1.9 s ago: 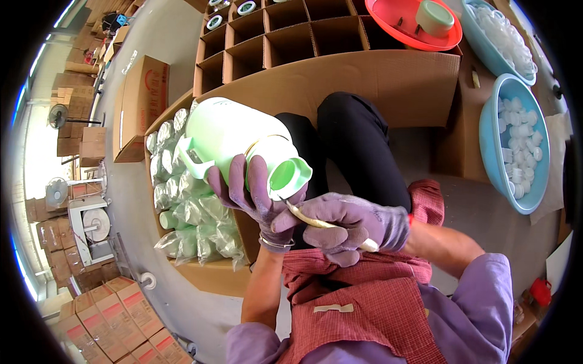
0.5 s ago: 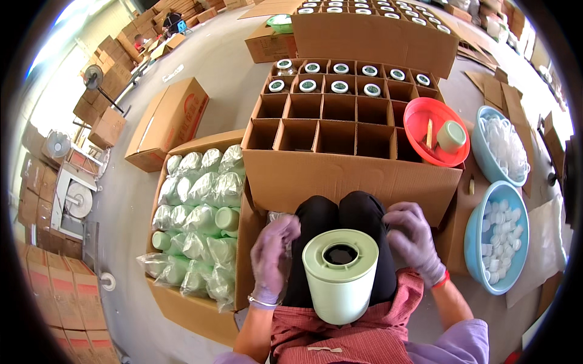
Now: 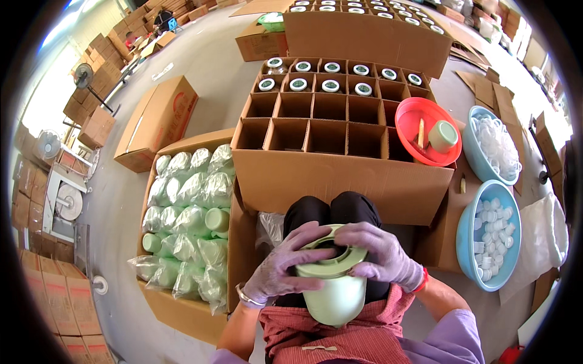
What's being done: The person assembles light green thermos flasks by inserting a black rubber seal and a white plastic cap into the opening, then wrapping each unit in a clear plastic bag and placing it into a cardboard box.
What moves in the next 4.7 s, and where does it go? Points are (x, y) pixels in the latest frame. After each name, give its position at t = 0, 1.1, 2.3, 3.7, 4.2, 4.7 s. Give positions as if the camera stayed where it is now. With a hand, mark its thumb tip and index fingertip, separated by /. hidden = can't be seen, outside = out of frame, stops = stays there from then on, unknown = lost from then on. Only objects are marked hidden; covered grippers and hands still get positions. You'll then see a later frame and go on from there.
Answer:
light green thermos body with handle: (334, 289) (331, 273) (331, 273) (292, 311) (272, 278) (322, 266)
round green thermos base with black plug: (332, 249) (343, 149) (358, 122) stops
silver glass thermos liner: (275, 66) (275, 66) (269, 52) hidden (288, 264) (305, 245)
left hand: (320, 292)/(331, 250) (308, 192)/(320, 177) (250, 122)/(233, 114) (263, 313)/(259, 298) (268, 295)/(262, 279) (312, 251)/(304, 234)
right hand: (350, 279)/(340, 240) (346, 140)/(346, 127) (288, 46)/(287, 26) (345, 308)/(326, 291) (287, 303)/(285, 240) (359, 298)/(359, 284)

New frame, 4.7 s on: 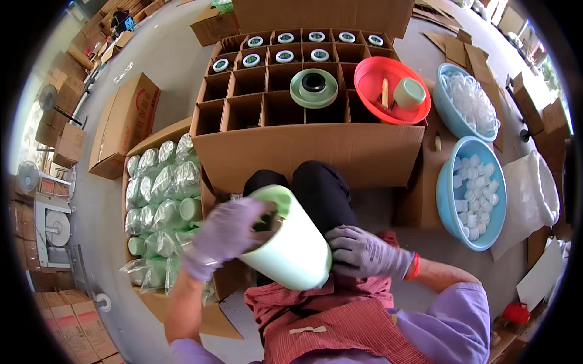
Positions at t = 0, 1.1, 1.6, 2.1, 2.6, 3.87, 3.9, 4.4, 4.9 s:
light green thermos body with handle: (287, 242) (298, 261) (298, 261) (306, 268) (339, 275) (326, 222) (328, 223) (330, 223) (319, 207)
round green thermos base with black plug: (313, 87) (262, 145) (288, 170) (295, 239) (369, 233) (381, 198) (380, 199) (369, 198) (336, 179)
silver glass thermos liner: (267, 223) (293, 244) (293, 244) hidden hidden hidden hidden hidden hidden
left hand: (277, 228)/(268, 211) (222, 153)/(255, 140) (282, 208)/(273, 170) (288, 260)/(292, 227) (293, 236)/(295, 220) (304, 229)/(310, 209) (306, 227)/(312, 206) (287, 216)/(304, 200) (268, 208)/(268, 192)
right hand: (336, 270)/(334, 255) (278, 163)/(274, 115) (301, 159)/(299, 185) (285, 219)/(276, 208) (359, 241)/(336, 212) (377, 171)/(350, 161) (376, 166)/(349, 159) (366, 179)/(343, 163) (341, 198)/(327, 152)

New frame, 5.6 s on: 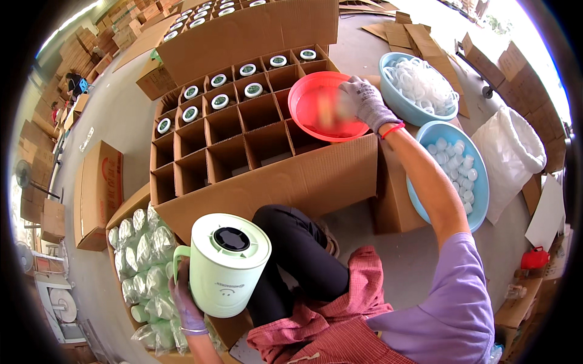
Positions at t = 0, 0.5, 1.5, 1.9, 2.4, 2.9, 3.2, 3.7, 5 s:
light green thermos body with handle: (228, 268) (225, 267) (225, 267) (227, 266) (227, 265) (231, 271) (235, 269) (231, 279) (276, 297)
round green thermos base with black plug: (231, 240) (229, 236) (227, 238) (231, 236) (230, 236) (241, 244) (249, 250) (250, 262) (288, 271)
red two-pronged wrench: (328, 132) (328, 132) (328, 132) (328, 132) (328, 132) (324, 108) (311, 187) (275, 286) (295, 280)
left hand: (189, 273)/(187, 257) (196, 276)/(190, 260) (199, 277)/(188, 259) (197, 273)/(192, 259) (201, 276)/(191, 258) (204, 277)/(196, 259) (202, 265)/(199, 253) (204, 257)/(211, 254) (237, 298)/(225, 282)
right hand: (340, 99)/(342, 91) (327, 116)/(328, 112) (339, 110)/(340, 84) (325, 108)/(323, 98) (317, 105)/(318, 104) (328, 104)/(326, 107) (306, 171)/(291, 173) (276, 296)/(253, 283) (297, 291)/(287, 274)

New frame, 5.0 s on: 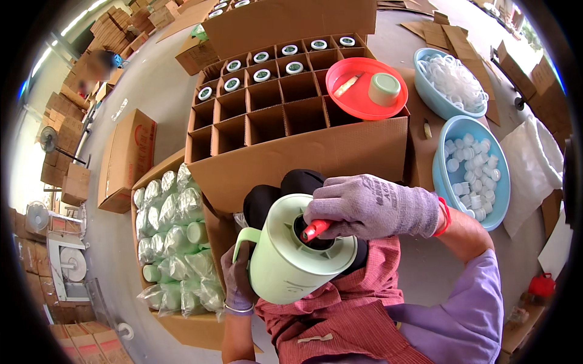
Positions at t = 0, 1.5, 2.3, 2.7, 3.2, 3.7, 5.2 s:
light green thermos body with handle: (296, 255) (250, 211) (251, 197) (250, 178) (248, 176) (302, 260) (307, 273)
red two-pronged wrench: (321, 227) (368, 107) stops
light green cup lid: (383, 89) (383, 89) (383, 89) (383, 89) (304, 167) (299, 188) (297, 229)
clear plastic bag: hidden hidden hidden hidden hidden (230, 237) (221, 171)
left hand: (256, 254)/(247, 237) (240, 248)/(241, 231) (259, 239)/(263, 221) (245, 221)/(251, 206) (239, 219)/(248, 205) (282, 263)/(278, 243) (175, 155)/(189, 141)
right hand: (321, 240)/(313, 221) (457, 166)/(455, 159) (293, 193)/(296, 143) (347, 98)/(351, 73) (309, 198)/(293, 146) (296, 181)/(274, 174) (235, 151)/(235, 153)

